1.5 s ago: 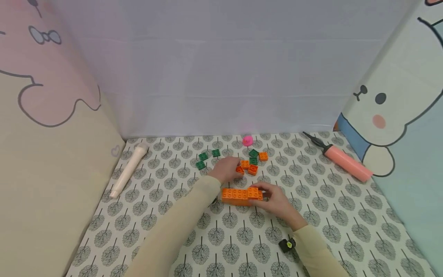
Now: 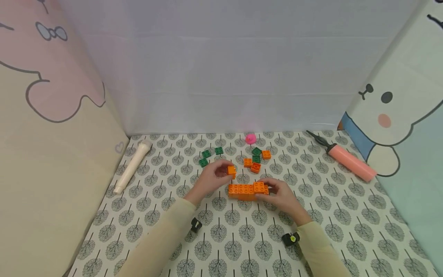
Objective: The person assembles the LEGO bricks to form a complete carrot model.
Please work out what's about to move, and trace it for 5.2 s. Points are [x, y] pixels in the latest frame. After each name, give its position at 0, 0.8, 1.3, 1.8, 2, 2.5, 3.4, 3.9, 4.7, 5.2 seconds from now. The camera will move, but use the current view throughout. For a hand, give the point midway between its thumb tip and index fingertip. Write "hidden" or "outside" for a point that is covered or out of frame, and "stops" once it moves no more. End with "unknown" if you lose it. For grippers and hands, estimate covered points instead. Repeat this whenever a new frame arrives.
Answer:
small orange LEGO brick: [232, 171] [237, 182] [238, 185] stops
left hand: [233, 172] [237, 184] [238, 186] [239, 187] [238, 186] [240, 187] stops

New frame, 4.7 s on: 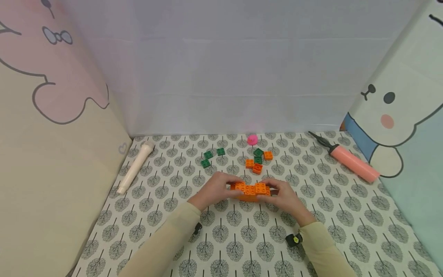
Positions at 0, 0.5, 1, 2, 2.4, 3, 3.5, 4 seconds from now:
orange LEGO carrot body: [250, 193] [250, 193] [252, 193] [258, 196] [258, 195] [257, 195] [254, 195] [253, 195]
small orange LEGO brick: [240, 186] [240, 186] [243, 186] [249, 190] [249, 189] [248, 188] [244, 188] [243, 185]
small orange LEGO brick: [258, 168] [258, 168] [258, 168] [257, 169] [254, 174] [248, 168] [249, 168] [254, 182]
left hand: [243, 188] [243, 189] [249, 188] [257, 169] [256, 175] [250, 170] [252, 169] [255, 183]

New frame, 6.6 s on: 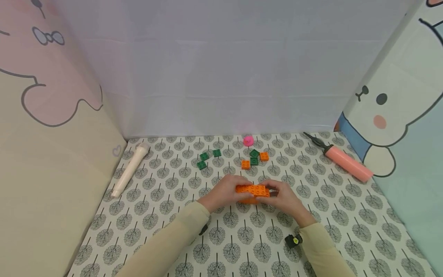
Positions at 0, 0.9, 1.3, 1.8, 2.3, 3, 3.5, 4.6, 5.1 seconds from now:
right hand: [255, 194] [255, 193] [255, 192] [254, 191] [265, 172] [264, 158] [263, 155] [263, 159] [260, 164]

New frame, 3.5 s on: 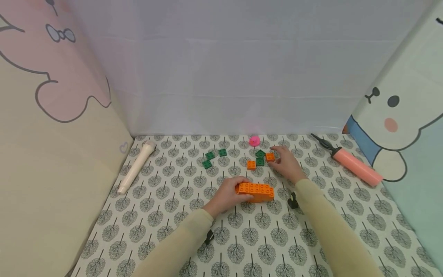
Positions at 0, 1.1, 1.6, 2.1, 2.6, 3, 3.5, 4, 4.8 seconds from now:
small orange LEGO brick: [271, 157] [271, 159] [268, 163] [266, 171] [262, 180] [262, 185] stops
right hand: [269, 156] [269, 160] [265, 165] [263, 172] [260, 181] [258, 186] stops

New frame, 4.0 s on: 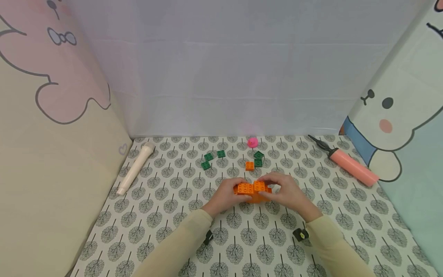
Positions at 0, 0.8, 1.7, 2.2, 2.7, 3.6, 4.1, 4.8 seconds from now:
left hand: [250, 192] [250, 192] [250, 192] [250, 191] [251, 192] [252, 190] [248, 175] [247, 166]

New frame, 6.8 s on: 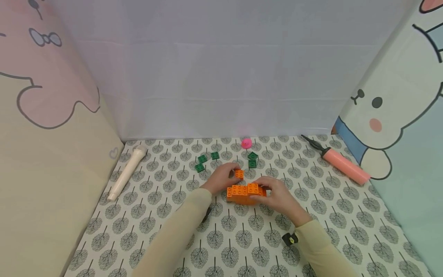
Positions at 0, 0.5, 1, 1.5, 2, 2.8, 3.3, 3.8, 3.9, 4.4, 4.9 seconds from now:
small orange LEGO brick: [239, 174] [238, 173] [239, 175] [241, 181] [242, 186] stops
left hand: [241, 176] [239, 175] [241, 176] [242, 182] [243, 187] stops

